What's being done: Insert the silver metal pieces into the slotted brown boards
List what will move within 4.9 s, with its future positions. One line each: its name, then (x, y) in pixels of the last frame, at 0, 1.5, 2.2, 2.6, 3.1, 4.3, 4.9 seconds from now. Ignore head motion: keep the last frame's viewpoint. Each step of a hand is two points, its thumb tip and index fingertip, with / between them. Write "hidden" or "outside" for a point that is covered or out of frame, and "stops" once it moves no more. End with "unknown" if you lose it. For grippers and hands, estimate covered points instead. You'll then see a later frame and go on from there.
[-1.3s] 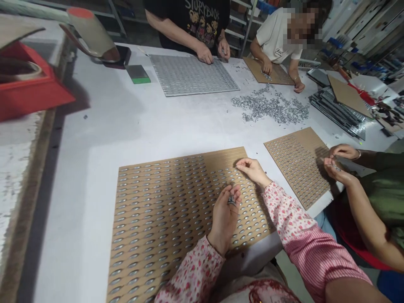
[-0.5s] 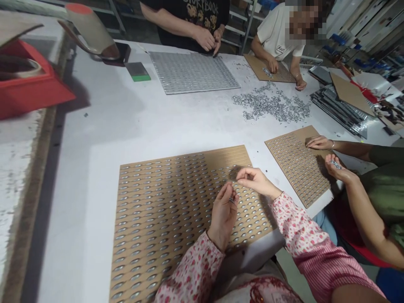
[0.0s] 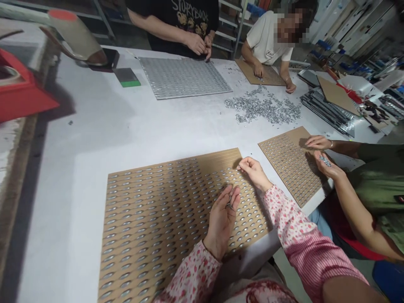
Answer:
handful of silver metal pieces: (230, 204) (229, 206) (226, 199) (221, 196) (215, 199) (214, 198) (214, 195)
left hand: (230, 194)/(230, 188) (228, 195)/(230, 191) (222, 190)/(225, 186) (217, 188)/(218, 185) (213, 189)/(214, 189) (214, 189)/(213, 185) (210, 188)/(213, 184)
right hand: (238, 165)/(238, 167) (242, 164)/(242, 164) (234, 178)/(234, 177) (222, 187)/(222, 189) (207, 172)/(206, 173) (217, 168)/(219, 171) (214, 180)/(217, 179)

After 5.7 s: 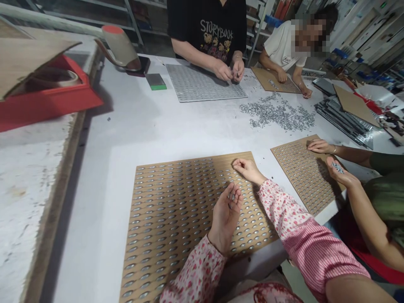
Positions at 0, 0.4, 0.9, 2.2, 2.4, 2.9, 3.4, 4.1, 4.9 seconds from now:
right hand: (234, 166)/(234, 167) (235, 166)/(235, 169) (234, 166)/(234, 167) (243, 165)/(242, 167) (241, 164)/(241, 166) (239, 164)/(238, 166) (239, 167)/(239, 168) (241, 166)/(242, 168) (233, 167)/(237, 168)

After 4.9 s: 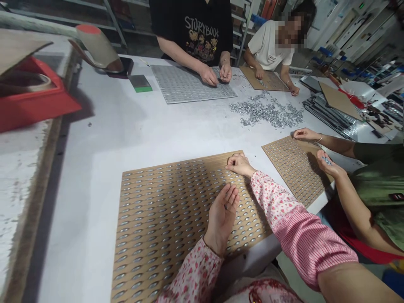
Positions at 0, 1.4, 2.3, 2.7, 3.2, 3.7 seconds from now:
handful of silver metal pieces: (227, 205) (228, 206) (226, 203) (228, 196) hidden hidden
left hand: (228, 191)/(229, 186) (228, 190)/(229, 187) (216, 187)/(225, 183) (215, 187)/(223, 184) (219, 190)/(224, 186) (222, 189)/(225, 186)
right hand: (225, 168)/(230, 168) (241, 162)/(240, 163) (235, 168)/(237, 169) (229, 191)/(231, 190) (245, 161)/(244, 162) (242, 163)/(243, 165)

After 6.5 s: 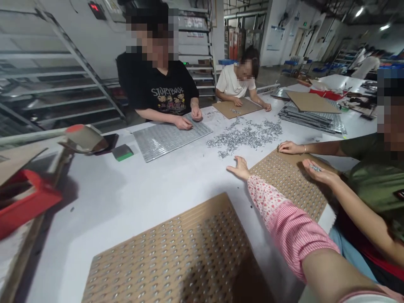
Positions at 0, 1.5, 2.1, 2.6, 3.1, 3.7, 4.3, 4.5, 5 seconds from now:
handful of silver metal pieces: hidden (236, 157) hidden hidden (208, 265) (195, 258) (188, 268) (190, 264) (189, 262)
right hand: (227, 169)/(234, 158) (237, 150)/(236, 152) (208, 255)/(209, 263) outside (204, 270)/(194, 271) (200, 258)/(197, 257) (195, 225)/(198, 224) (195, 224)/(194, 225) (198, 222)/(197, 224)

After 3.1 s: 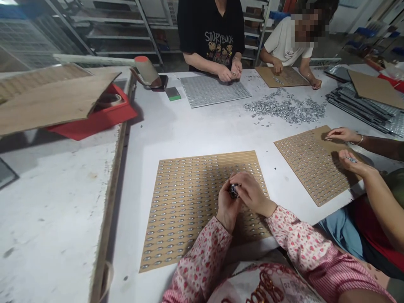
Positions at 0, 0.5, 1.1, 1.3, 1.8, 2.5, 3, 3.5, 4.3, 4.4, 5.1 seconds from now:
handful of silver metal pieces: (234, 190) (224, 183) (218, 187) (220, 186) stops
left hand: (232, 181)/(232, 174) (222, 177)/(221, 172) (216, 177)/(215, 176) (216, 178)/(215, 175) (215, 177)/(215, 173) (217, 176)/(216, 170) (219, 177)/(217, 174) (216, 176)/(215, 171) stops
right hand: (238, 186)/(231, 184) (229, 183)/(226, 183) (227, 163)/(228, 164) (224, 164)/(224, 165) (226, 164)/(225, 165) (223, 168)/(223, 170) (224, 161)/(223, 163) (220, 171)/(221, 170) (223, 156)/(223, 159) (223, 157)/(223, 160) (218, 175)/(217, 175)

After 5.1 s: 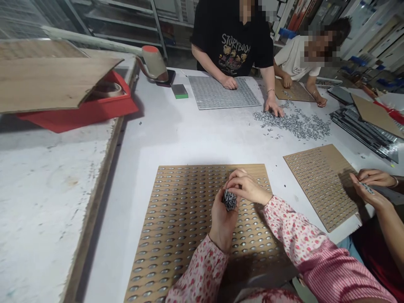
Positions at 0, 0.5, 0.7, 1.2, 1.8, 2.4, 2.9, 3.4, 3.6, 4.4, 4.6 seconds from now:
left hand: (224, 189)/(226, 186) (227, 190)/(227, 186) (227, 190)/(227, 187) (227, 189)/(229, 184) (225, 189)/(224, 186) (227, 190)/(228, 184) (232, 189)/(233, 183) stops
right hand: (228, 191)/(226, 189) (233, 166)/(231, 167) (231, 165)/(230, 167) (232, 187)/(230, 184) (244, 175)/(244, 177) (240, 174)/(242, 176) (233, 191)/(233, 191) (240, 173)/(240, 172) (238, 173)/(238, 173) (236, 177)/(237, 177) (235, 192)/(235, 190)

